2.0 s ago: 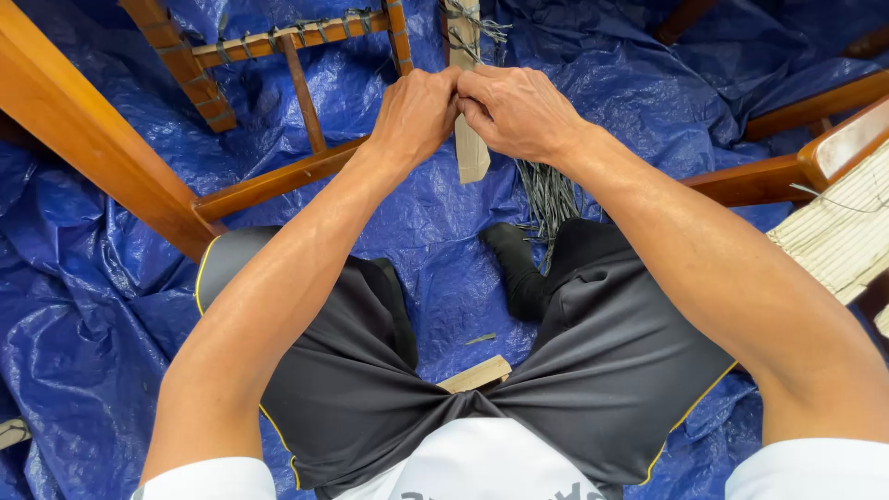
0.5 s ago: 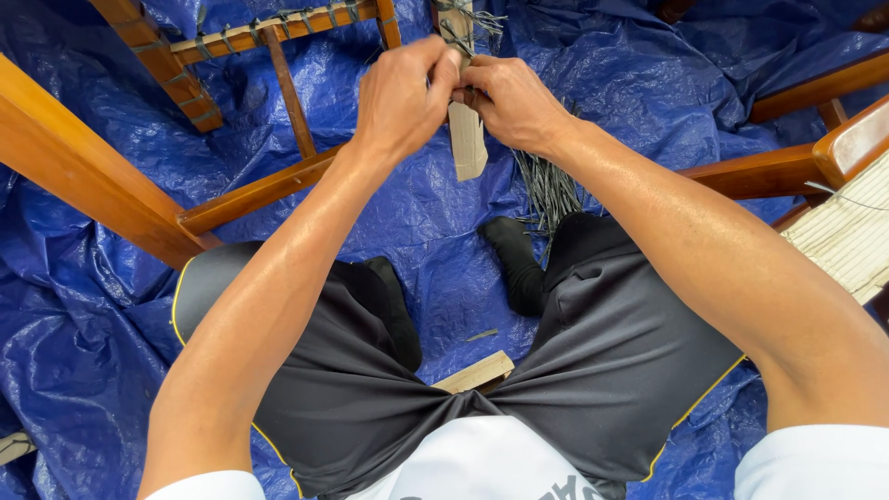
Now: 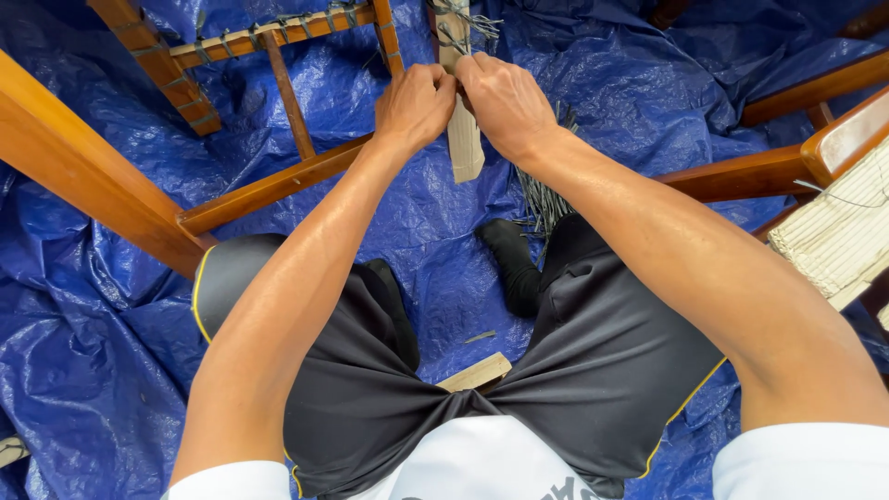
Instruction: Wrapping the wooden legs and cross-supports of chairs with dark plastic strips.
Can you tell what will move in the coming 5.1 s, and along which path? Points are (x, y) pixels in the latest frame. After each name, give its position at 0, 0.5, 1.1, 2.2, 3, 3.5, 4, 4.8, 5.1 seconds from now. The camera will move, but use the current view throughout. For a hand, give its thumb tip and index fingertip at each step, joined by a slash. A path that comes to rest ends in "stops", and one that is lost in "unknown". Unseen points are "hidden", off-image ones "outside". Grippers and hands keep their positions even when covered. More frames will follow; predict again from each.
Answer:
left hand: (451, 76)/(447, 93) (419, 56)/(420, 68) (403, 57)/(406, 59) (452, 77)/(437, 88) (423, 92)/(429, 84) (452, 90)/(444, 88) (453, 72)/(451, 50) (446, 76)/(446, 70) (456, 86)/(450, 75)
right hand: (467, 87)/(470, 80) (476, 77)/(484, 76) (501, 97)/(504, 91) (457, 84)/(456, 72) (457, 78)/(464, 73) (460, 74)/(459, 68) (460, 77)/(456, 73) (458, 61)/(460, 62) (462, 59)/(464, 58)

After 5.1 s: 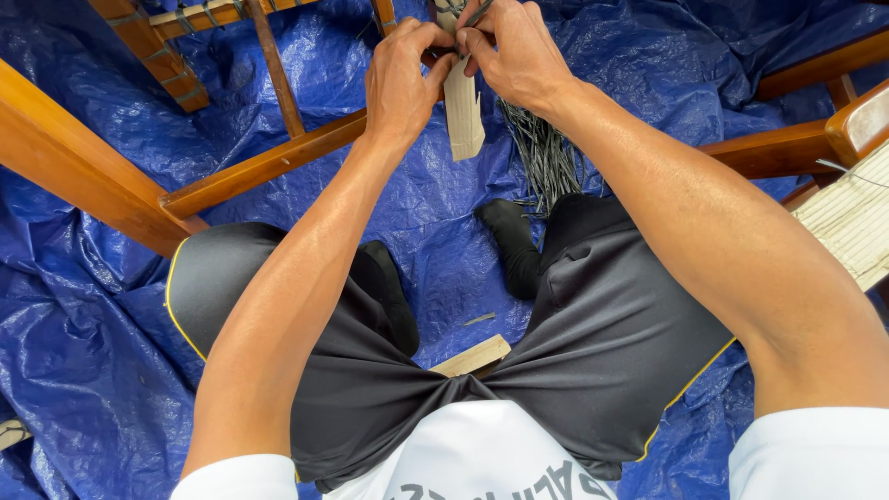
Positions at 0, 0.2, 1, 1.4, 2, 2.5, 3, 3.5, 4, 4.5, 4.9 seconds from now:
dark plastic strip: (461, 42) (459, 44) (454, 49) (452, 43) (449, 51) (448, 52) (456, 54) (466, 60) stops
left hand: (458, 58)/(452, 45) (455, 53)/(446, 48) (451, 47)/(444, 42) (427, 44)/(411, 42) (451, 54)/(444, 56) (455, 66)/(448, 65) (452, 71)/(442, 71) (423, 74)/(415, 78) (419, 75)/(406, 71) (423, 66)/(409, 61) (427, 70)/(414, 64)
right hand: (465, 26)/(467, 25) (459, 30)/(463, 21) (455, 52)/(455, 42) (462, 52)/(458, 47) (456, 43)/(459, 56) (449, 45)/(455, 40) (463, 42)/(467, 39) (532, 19)/(537, 34) (605, 86)/(599, 97) (520, 178)/(519, 168) (520, 167)/(518, 160)

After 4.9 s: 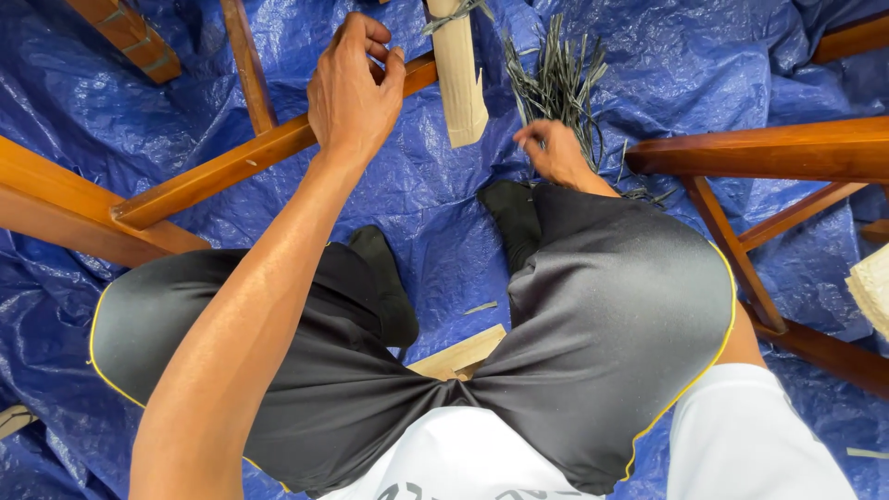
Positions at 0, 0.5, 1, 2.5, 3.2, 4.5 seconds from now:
dark plastic strip: (525, 118) (487, 86) (462, 85) (449, 74) (443, 65) (426, 123)
left hand: (399, 49)/(382, 41) (404, 59)/(419, 22) (422, 79)/(436, 52) (347, 77)/(339, 61) (390, 80)/(407, 58) (425, 162)/(417, 162)
right hand: (520, 146)/(518, 137) (482, 37)/(468, 35) (463, 40)/(462, 52) (510, 57)/(489, 61) (488, 61)/(463, 52) (435, 128)/(433, 106)

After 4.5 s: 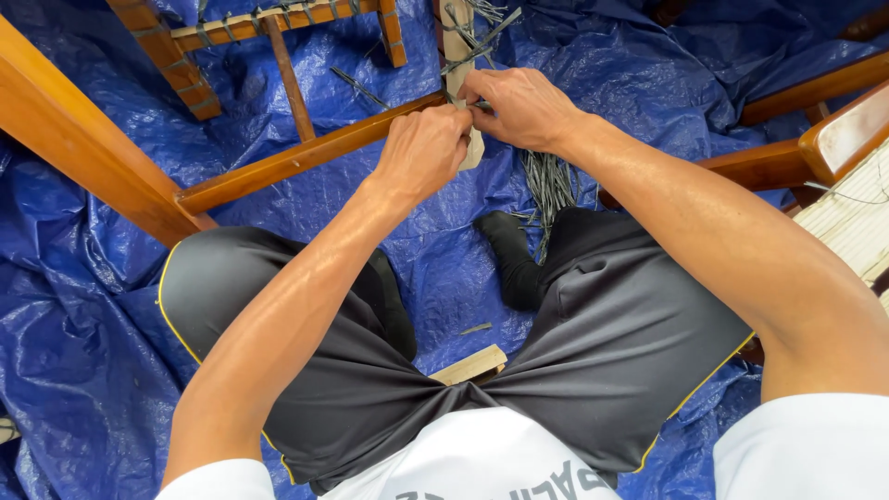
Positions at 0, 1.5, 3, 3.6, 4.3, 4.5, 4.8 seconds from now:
left hand: (464, 136)/(457, 137) (465, 144)/(455, 152) (443, 109)/(453, 104) (458, 90)/(466, 114) (426, 97)/(419, 113) (436, 85)/(435, 82) (410, 68)/(405, 79)
right hand: (471, 112)/(471, 95) (471, 98)/(479, 87) (463, 113)/(457, 105) (469, 104)/(475, 91) (498, 108)/(497, 108) (493, 127)/(478, 121) (508, 104)/(493, 99)

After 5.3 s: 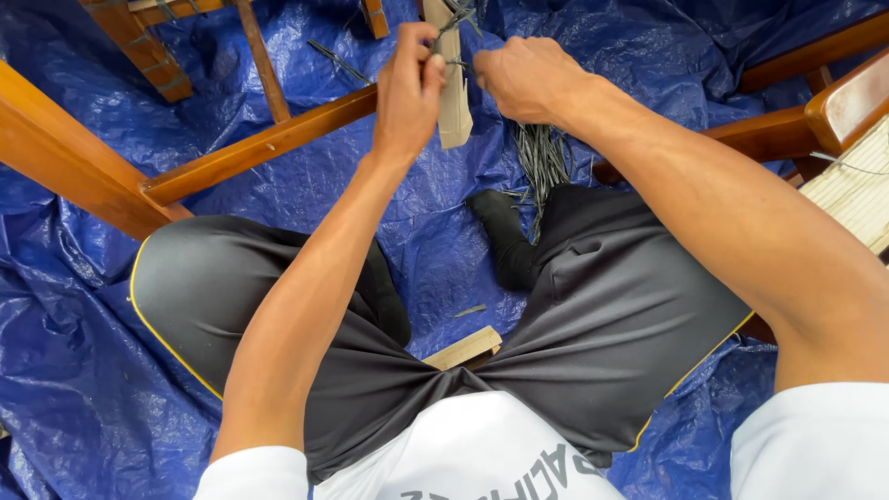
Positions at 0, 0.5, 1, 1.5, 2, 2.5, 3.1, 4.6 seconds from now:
dark plastic strip: (456, 62) (447, 66) (450, 65) (462, 58) (470, 59) (457, 48) (455, 58) (442, 48)
left hand: (436, 56)/(432, 35) (451, 72)/(451, 64) (443, 70)/(450, 62) (458, 66)/(453, 55) (470, 59)/(460, 50) (447, 45)/(444, 51) (445, 65)/(444, 64) (450, 56)/(455, 38)
right hand: (487, 81)/(492, 77) (461, 69)/(463, 58) (461, 71)/(459, 63) (471, 60)/(467, 52) (456, 76)/(451, 58) (457, 59)/(458, 67) (458, 59)/(469, 66) (463, 54)/(473, 44)

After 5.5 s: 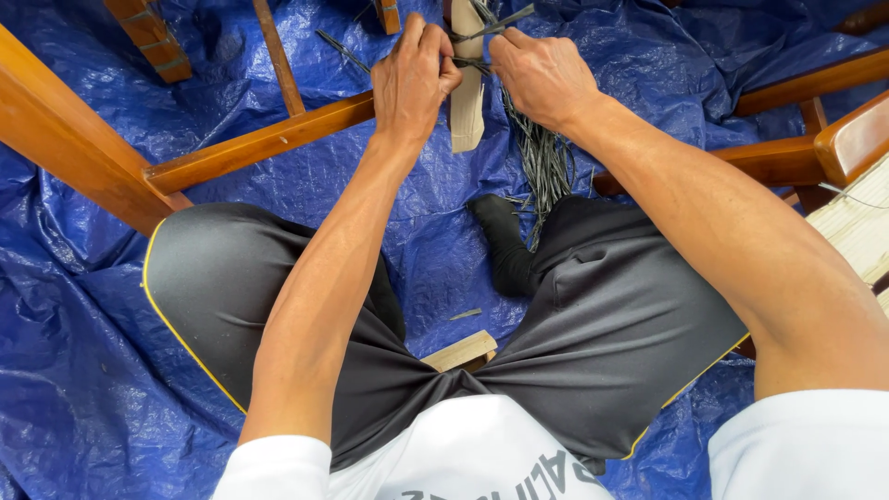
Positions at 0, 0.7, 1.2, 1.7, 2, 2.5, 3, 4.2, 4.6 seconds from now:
dark plastic strip: (469, 62) (514, 93) (524, 89) stops
dark plastic strip: (356, 61) (356, 61) (396, 104) (473, 165) (535, 148) (570, 144) (512, 139) (492, 153) (496, 158)
left hand: (447, 58)/(440, 52) (413, 193)/(415, 172) (415, 155)/(415, 150) (461, 207)/(456, 207) (486, 132)/(489, 143) (449, 140)/(453, 142) (447, 120)/(453, 98) (456, 131)/(450, 131) (459, 128)/(450, 131)
right hand: (493, 68)/(503, 58) (534, 134)/(543, 120) (579, 157)/(592, 154) (554, 157)/(565, 165) (517, 161)/(493, 127) (571, 120)/(581, 122) (509, 124)/(495, 115) (492, 128)/(484, 140) (497, 130)/(489, 143)

